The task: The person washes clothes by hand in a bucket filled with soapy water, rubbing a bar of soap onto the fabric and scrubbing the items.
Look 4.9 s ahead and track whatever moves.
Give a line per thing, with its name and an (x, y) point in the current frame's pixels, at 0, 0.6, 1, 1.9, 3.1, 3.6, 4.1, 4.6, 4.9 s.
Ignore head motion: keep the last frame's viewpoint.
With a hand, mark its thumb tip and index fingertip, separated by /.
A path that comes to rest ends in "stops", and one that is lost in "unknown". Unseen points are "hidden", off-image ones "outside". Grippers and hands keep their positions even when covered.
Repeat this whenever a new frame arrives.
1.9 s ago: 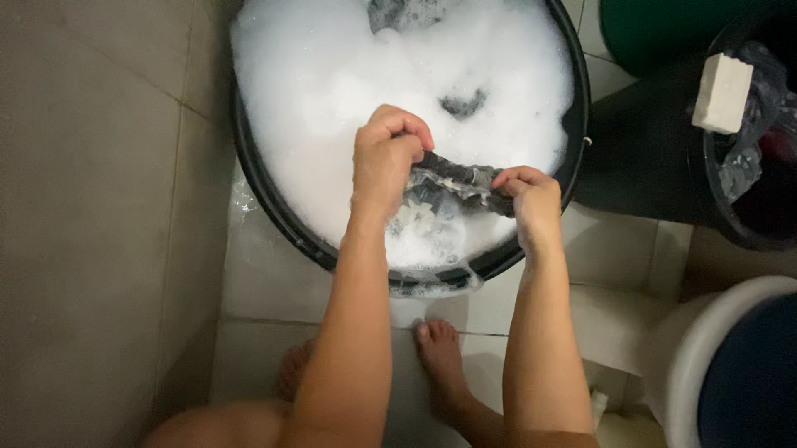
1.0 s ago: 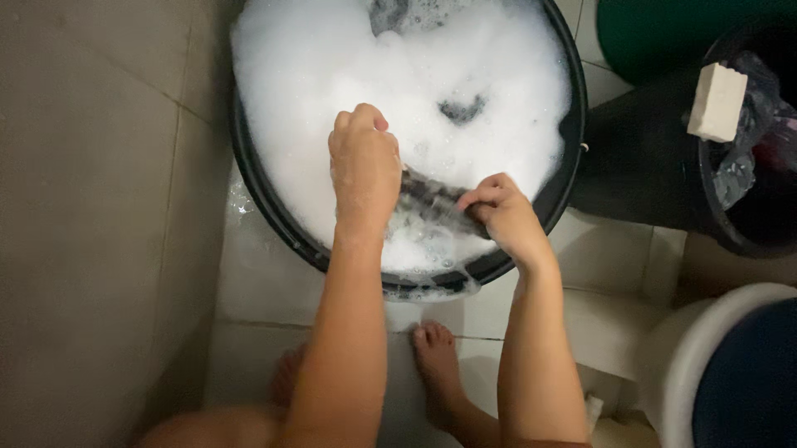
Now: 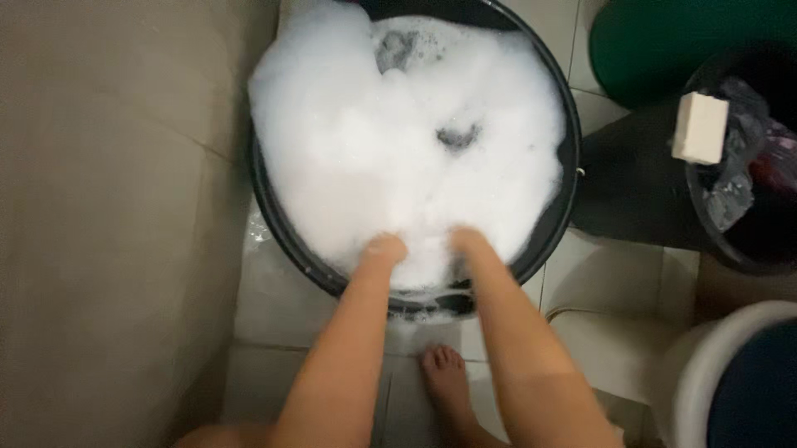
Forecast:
gray camouflage garment: (439, 194) (461, 166) (564, 17) (434, 101) (390, 137) (432, 155) (368, 184) (420, 126) (677, 18)
left hand: (399, 257)/(399, 237) (571, 146)/(548, 40) unknown
right hand: (456, 253)/(445, 232) (578, 116)/(568, 41) (494, 172)/outside (572, 156)/(536, 22) (479, 54)/(440, 66) (422, 146)/(421, 138) (386, 191)/(378, 152) (557, 110)/(532, 52) outside

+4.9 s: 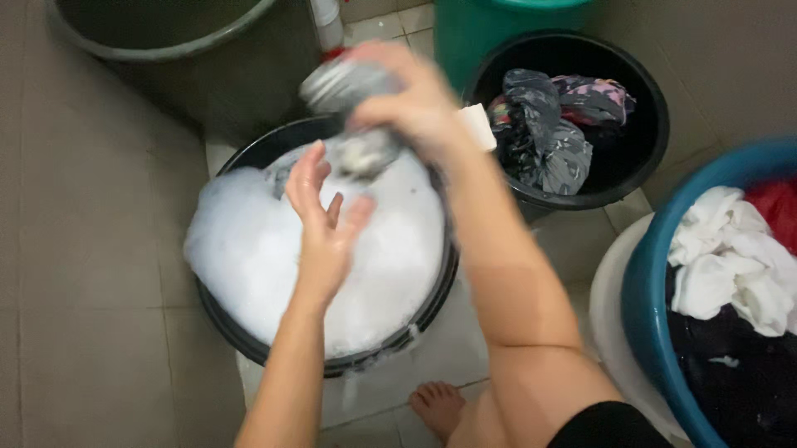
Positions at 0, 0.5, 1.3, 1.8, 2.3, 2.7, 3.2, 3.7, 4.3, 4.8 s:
gray camouflage garment: (355, 109) (493, 133) stops
dark patterned garment with pink streaks: hidden hidden (322, 208) (315, 192) (283, 210) (290, 241) (308, 250) (293, 227) (281, 224) (268, 224)
left hand: (370, 205)/(318, 155) (321, 264)/(300, 246) (313, 262)/(304, 253) (330, 255)/(302, 247) (240, 272)/(232, 271) (264, 291)/(260, 279) (298, 260)/(292, 254) (248, 278)/(255, 271) (272, 270)/(259, 254) (231, 297)/(220, 285)
right hand: (359, 122)/(354, 57) (426, 65)/(432, 18) (312, 189)/(318, 192) (292, 156)/(289, 170) (310, 131)/(308, 123) (346, 179)/(346, 171) (314, 239)/(304, 240) (295, 208)/(283, 201) (284, 196)/(274, 190) (289, 159)/(286, 152)

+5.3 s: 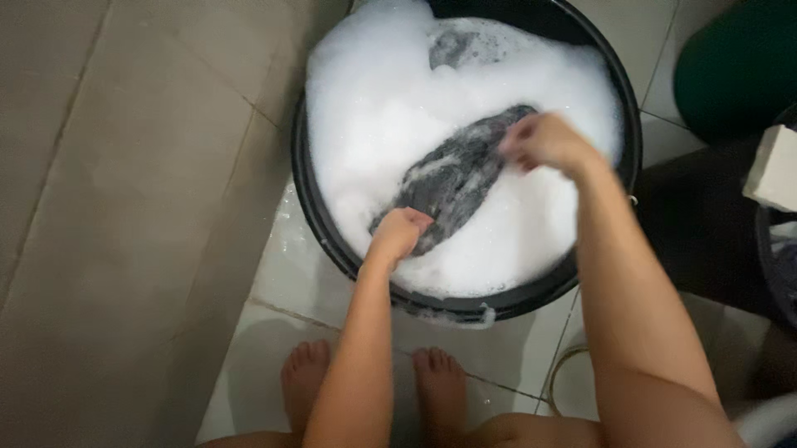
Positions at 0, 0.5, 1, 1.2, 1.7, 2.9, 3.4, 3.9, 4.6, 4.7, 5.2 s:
dark patterned garment with pink streaks: (455, 174) (455, 179) (457, 167) (459, 164) (437, 176) (385, 194) (402, 206) (386, 211) (405, 222) (402, 222) (424, 207)
white soap bar: (775, 168) (775, 168) (775, 168) (775, 168) (775, 168) hidden (512, 121) (434, 199) (459, 178) (468, 178) (521, 172)
left hand: (426, 221)/(426, 220) (456, 246)/(445, 234) (454, 193)/(453, 188) (390, 171)/(397, 169) (309, 187)/(307, 182) (372, 203)/(393, 174) (367, 182)/(407, 181) (367, 194)/(405, 187) (373, 190)/(413, 193) (370, 192)/(409, 195) (363, 207)/(369, 207)
right hand: (505, 151)/(509, 148) (451, 210)/(458, 211) (500, 131)/(481, 124) (499, 121)/(496, 114) (517, 144)/(523, 124) unknown

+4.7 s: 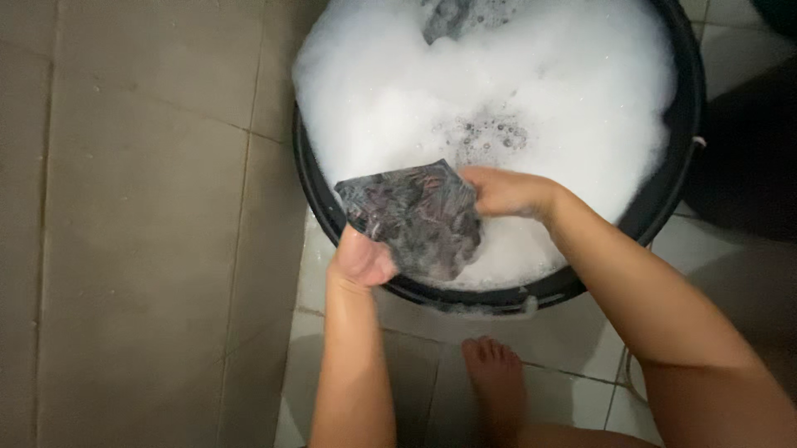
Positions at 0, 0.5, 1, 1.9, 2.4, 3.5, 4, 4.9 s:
dark patterned garment with pink streaks: (413, 218) (435, 196) (417, 231) (394, 225) (388, 230) (441, 229) (449, 233) (455, 244)
white soap bar: (473, 157) (521, 144) (529, 146) (405, 198) (413, 192) outside outside outside
left hand: (373, 195)/(415, 189) (379, 206)/(389, 203) (384, 279)/(400, 257) (385, 207)/(407, 176) (379, 185)/(401, 162) (476, 214)/(463, 172) (484, 216)/(472, 174) (459, 214)/(465, 195)
right hand: (458, 211)/(420, 182) (505, 128)/(506, 116) (512, 133)/(510, 117) (394, 201)/(393, 198) (402, 206)/(403, 216) (784, 47)/outside (773, 90)/outside (511, 208)/(480, 178)

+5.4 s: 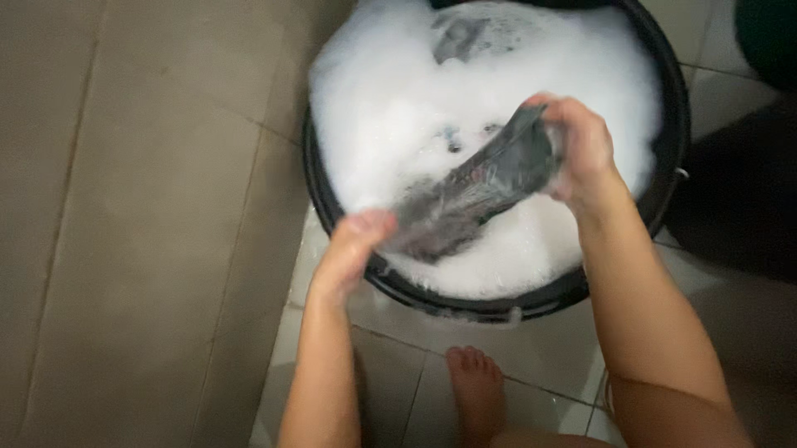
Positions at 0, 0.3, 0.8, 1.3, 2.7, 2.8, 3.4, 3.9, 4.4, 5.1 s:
dark patterned garment with pink streaks: (476, 187) (406, 213) (448, 224) (402, 211) (447, 195) (425, 237) (430, 194) (409, 208) (411, 198) (454, 229)
left hand: (391, 221)/(389, 225) (323, 182)/(346, 189) (419, 200)/(433, 198) (315, 168)/(353, 169) (392, 184)/(406, 192) (419, 190)/(433, 192) (378, 197)/(407, 191) (377, 188)/(402, 185) (321, 181)/(321, 178) (436, 207)/(449, 199)
right hand: (553, 105)/(531, 103) (470, 227)/(475, 214) (413, 179)/(422, 196) (456, 227)/(450, 189) (463, 167)/(425, 152) (400, 214)/(401, 204) (453, 162)/(468, 136) (441, 201)/(446, 186) (483, 192)/(474, 174) (433, 172)/(432, 177)

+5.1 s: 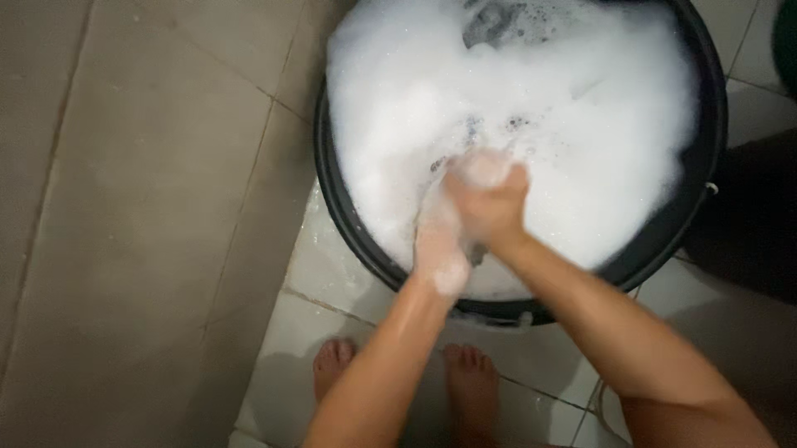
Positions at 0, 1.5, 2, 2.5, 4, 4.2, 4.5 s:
dark patterned garment with pink streaks: (463, 224) (473, 207) (508, 169) (489, 226) (487, 198) (487, 192) (494, 204)
left hand: (445, 199)/(459, 190) (438, 200)/(465, 197) (430, 78)/(401, 64) (403, 180)/(369, 166) (478, 188)/(487, 178) (456, 178)/(447, 167) (471, 210)/(466, 208)
right hand: (446, 161)/(444, 167) (422, 215)/(438, 216) (667, 71)/(666, 108) (590, 244)/(617, 239) (492, 204)/(500, 194) (514, 187)/(537, 164) (507, 218)/(516, 170)

